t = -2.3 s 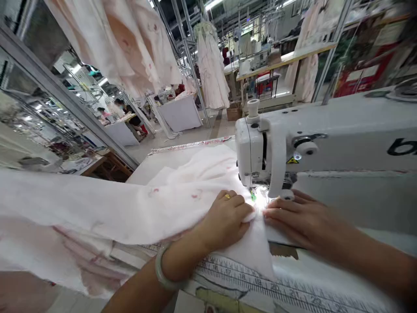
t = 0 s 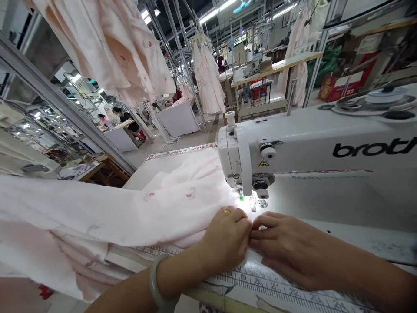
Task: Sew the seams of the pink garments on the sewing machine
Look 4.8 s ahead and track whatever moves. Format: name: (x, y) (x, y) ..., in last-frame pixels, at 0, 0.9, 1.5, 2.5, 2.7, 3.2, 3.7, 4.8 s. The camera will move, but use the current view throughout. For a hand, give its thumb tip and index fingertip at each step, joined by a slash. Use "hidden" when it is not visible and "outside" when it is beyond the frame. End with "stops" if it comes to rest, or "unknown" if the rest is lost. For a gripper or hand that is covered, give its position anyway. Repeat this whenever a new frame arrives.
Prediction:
left hand: (247, 230)/(249, 233) (238, 213)/(238, 218) (229, 218)/(235, 221) (244, 221)/(240, 226) (242, 223)/(240, 228) (241, 224)/(241, 226) (241, 225)/(242, 228) (238, 212)/(243, 209)
right hand: (262, 258)/(253, 261) (254, 233)/(250, 235) (253, 236)/(238, 223) (252, 241)/(251, 243) (255, 236)/(250, 236) (258, 230)/(259, 239) (256, 225)/(240, 214) (253, 222)/(236, 201)

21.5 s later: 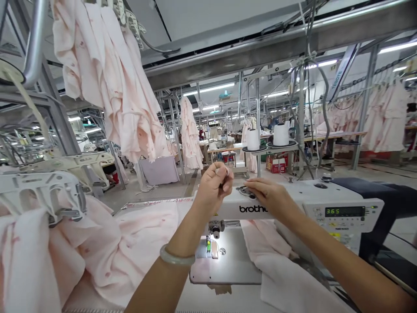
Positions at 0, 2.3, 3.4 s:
left hand: (232, 165)/(223, 174) (246, 227)/(244, 232) (252, 227)/(249, 238)

